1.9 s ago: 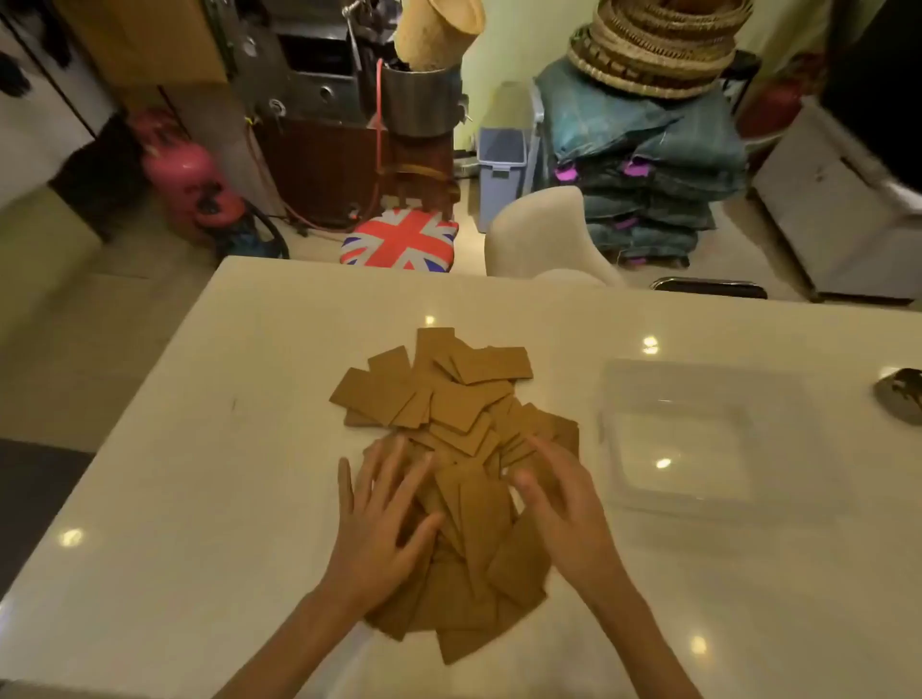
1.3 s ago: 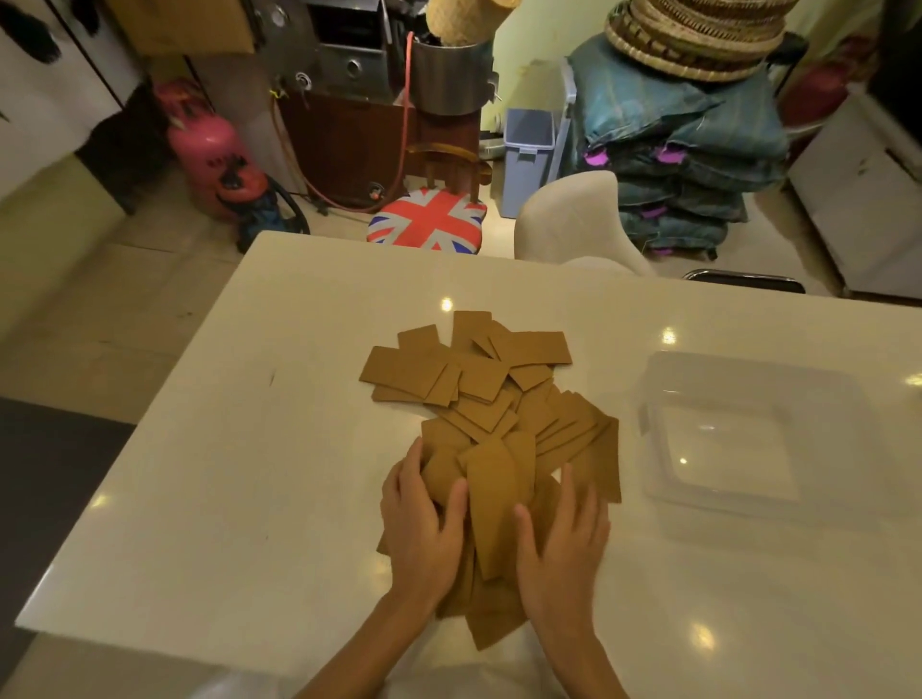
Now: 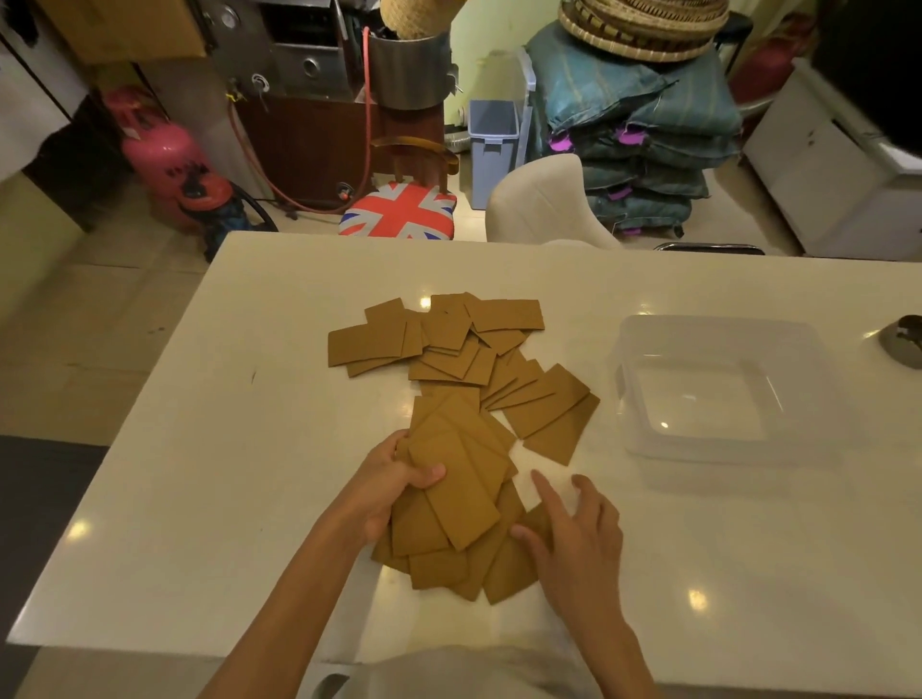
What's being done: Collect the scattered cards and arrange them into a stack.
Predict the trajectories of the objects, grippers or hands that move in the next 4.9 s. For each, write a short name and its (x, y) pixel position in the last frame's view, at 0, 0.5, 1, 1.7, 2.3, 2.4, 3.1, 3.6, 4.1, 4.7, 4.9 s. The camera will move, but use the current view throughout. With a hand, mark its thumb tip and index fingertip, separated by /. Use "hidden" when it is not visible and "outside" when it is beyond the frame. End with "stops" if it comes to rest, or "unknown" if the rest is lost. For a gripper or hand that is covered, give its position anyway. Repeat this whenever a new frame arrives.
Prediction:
stack of brown cardboard cards: (447, 483) (404, 487) (460, 471) (520, 482) (520, 498) (525, 503) (521, 492) (528, 521) (508, 478) (499, 475) (510, 495)
left hand: (452, 473)/(430, 437) (404, 479)/(391, 444) (445, 459)/(432, 406) (514, 503)/(524, 438) (487, 503)/(508, 450) (497, 506)/(515, 450) (489, 519)/(490, 468) (511, 539)/(522, 499) (501, 494)/(508, 455) (496, 491)/(501, 450) (519, 524)/(524, 471)
right hand: (520, 529)/(542, 482) (548, 500)/(561, 466) (504, 480)/(532, 432) (508, 512)/(538, 460) (522, 527)/(547, 474) (521, 530)/(538, 475) (541, 510)/(575, 452) (585, 512)/(575, 487) (535, 561)/(574, 492) (610, 513)/(591, 490) (512, 508)/(490, 500)

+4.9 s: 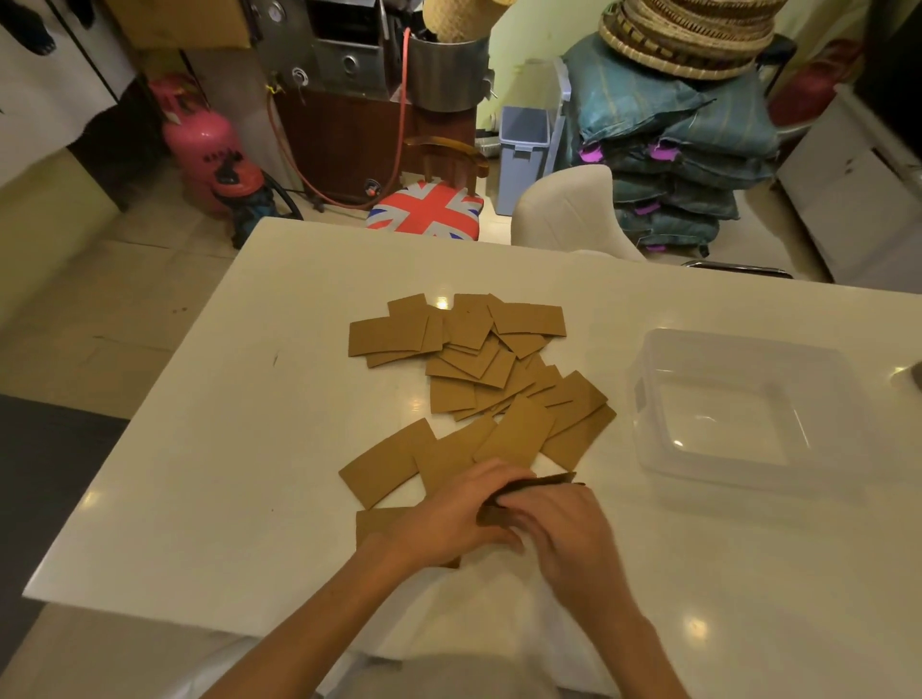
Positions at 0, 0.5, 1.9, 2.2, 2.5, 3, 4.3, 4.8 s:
stack of brown cardboard cards: (521, 497) (583, 517) (544, 497) (549, 490) (575, 471) (581, 427) (689, 436) (757, 380)
left hand: (529, 528)/(537, 475) (574, 530)/(583, 489) (510, 469)/(521, 450) (517, 452)/(536, 441) (598, 481)/(552, 369) (529, 357)/(563, 352) (735, 448)/(690, 382) (769, 342)/(777, 325)
right hand: (523, 511)/(502, 500) (611, 490)/(615, 476) (592, 477)/(592, 449) (552, 491)/(566, 453) (596, 438)/(563, 439) (649, 430)/(641, 364) (718, 443)/(742, 389) (797, 369)/(814, 335)

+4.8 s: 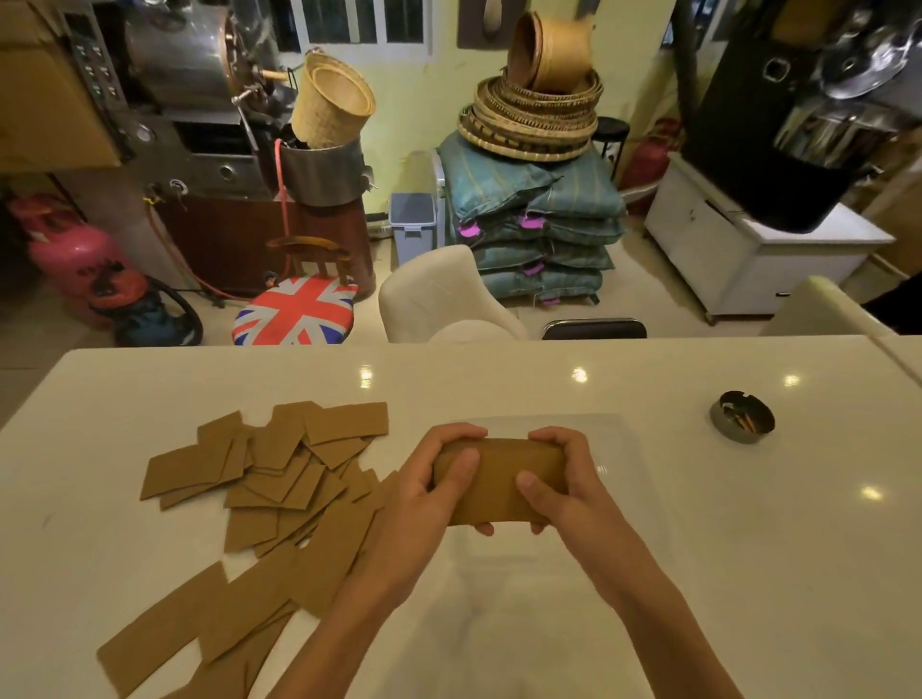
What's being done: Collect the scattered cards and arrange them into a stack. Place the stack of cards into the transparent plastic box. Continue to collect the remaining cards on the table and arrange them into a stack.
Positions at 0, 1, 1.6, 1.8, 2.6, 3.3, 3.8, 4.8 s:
stack of brown cardboard cards: (498, 480) (495, 475) (495, 462) (497, 460) (498, 468) stops
stack of brown cardboard cards: (252, 598) (252, 598) (252, 598) (252, 598) (252, 598) (297, 597) (309, 610) (295, 652)
left hand: (476, 451)/(485, 431) (475, 506)/(448, 418) (469, 495)/(446, 418) (469, 495)/(448, 417) (456, 474)/(404, 418) (261, 626)/(209, 583) (257, 616)/(228, 581) (209, 653)/(212, 595)
right hand: (519, 468)/(532, 431) (508, 464)/(535, 448) (514, 452)/(477, 462) (512, 451)/(475, 465) (534, 447)/(559, 436) (318, 523)/(380, 476) (323, 570)/(378, 542) (301, 625)/(352, 603)

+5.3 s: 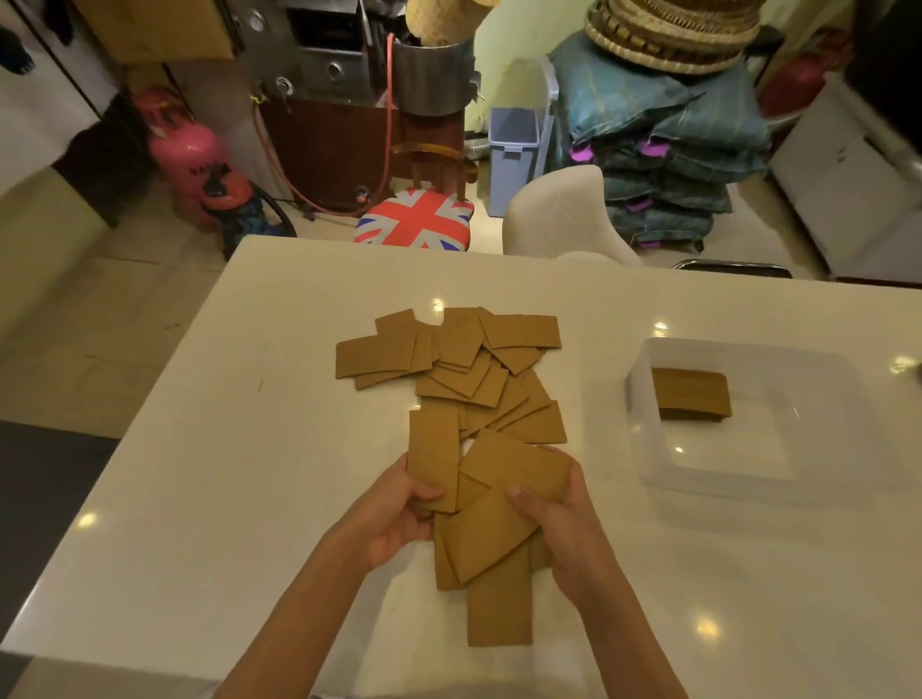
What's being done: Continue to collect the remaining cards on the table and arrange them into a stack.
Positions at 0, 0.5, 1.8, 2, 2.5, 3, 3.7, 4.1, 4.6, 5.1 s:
stack of brown cardboard cards: (483, 504) (495, 470) (473, 521) (470, 520) (477, 473) (479, 498) (499, 511) (496, 505) (497, 502) (489, 447)
left hand: (445, 494)/(451, 455) (469, 433)/(473, 413) (463, 595)/(445, 473) (442, 563)/(457, 482) (492, 495)/(473, 433) (450, 468)/(455, 466) (474, 487)/(479, 495) (464, 473)/(454, 439) (457, 470)/(470, 471) (471, 434)/(477, 447)
right hand: (509, 484)/(535, 447) (521, 456)/(535, 426) (503, 546)/(493, 498) (483, 569)/(491, 494) (490, 502)/(488, 447) (511, 474)/(524, 457) (517, 486)/(531, 465) (547, 487)/(555, 455) (538, 485)/(526, 473) (509, 411)/(515, 413)

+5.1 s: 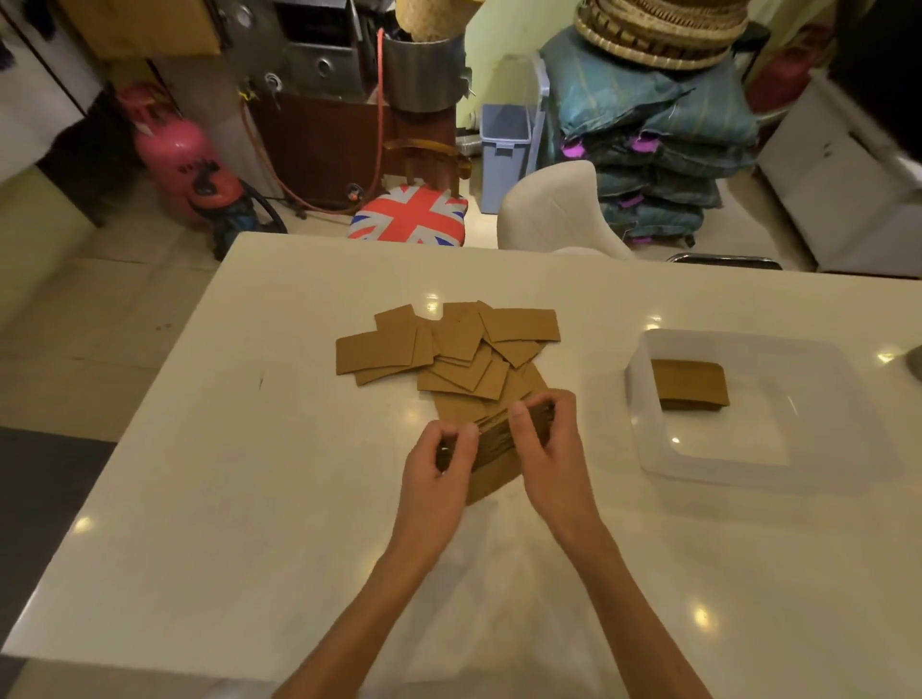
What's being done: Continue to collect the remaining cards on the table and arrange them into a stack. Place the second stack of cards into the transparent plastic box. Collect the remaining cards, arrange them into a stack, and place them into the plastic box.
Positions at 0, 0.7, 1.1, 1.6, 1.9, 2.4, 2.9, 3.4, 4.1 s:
stack of brown cardboard cards: (494, 440) (501, 471) (451, 450) (698, 458) (807, 413) (716, 356) (688, 364) stops
left hand: (476, 426)/(483, 439) (480, 409)/(514, 417) (450, 406)/(426, 391) (722, 507)/(666, 419) (824, 442)/(764, 386) (688, 355)/(670, 316) (642, 388)/(661, 321) (641, 379)/(663, 315) (676, 394)/(665, 317)
right hand: (514, 403)/(520, 405) (560, 460)/(574, 406) (512, 438)/(518, 400) (740, 456)/(708, 415) (826, 413)/(791, 362) (716, 355)/(741, 339) (698, 361)/(717, 357) (706, 352)/(706, 350) (739, 345)/(733, 346)

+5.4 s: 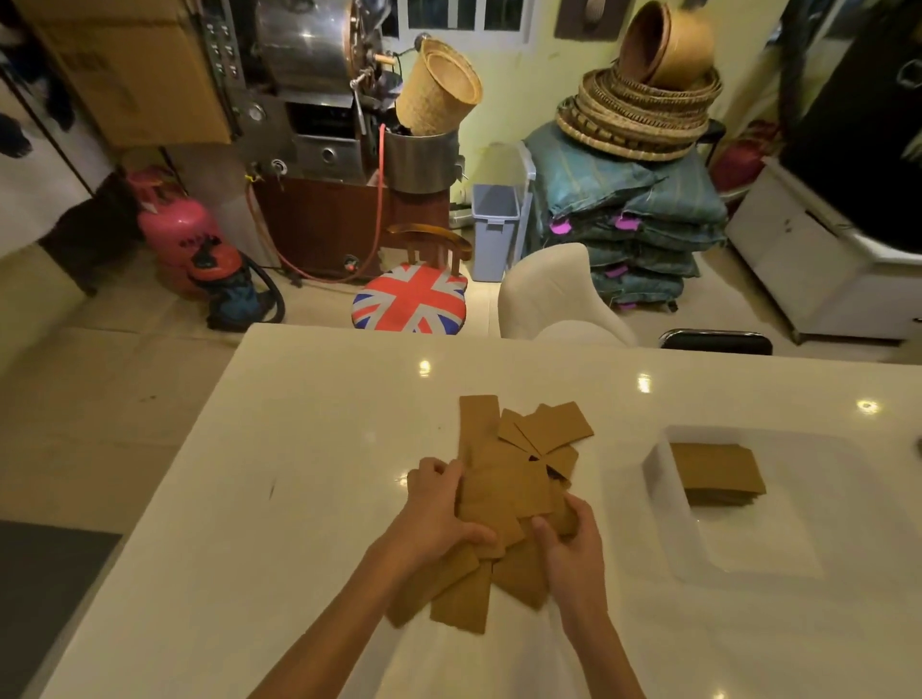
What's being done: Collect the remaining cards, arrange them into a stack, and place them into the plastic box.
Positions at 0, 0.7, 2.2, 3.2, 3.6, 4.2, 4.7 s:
bunch of brown cardboard cards: (501, 507) (533, 532) (504, 541) (576, 634) (577, 649) (616, 635) (609, 631)
left hand: (507, 530)/(471, 471) (530, 552)/(519, 509) (503, 570)/(498, 512) (618, 643)/(614, 617) (536, 677)/(521, 581) (562, 584)/(584, 575) (578, 597)/(592, 607)
right hand: (532, 515)/(557, 492) (555, 574)/(565, 527) (572, 547)/(569, 528) (631, 647)/(655, 614) (644, 636)/(654, 630) (687, 631)/(687, 633) (653, 606)/(658, 587)

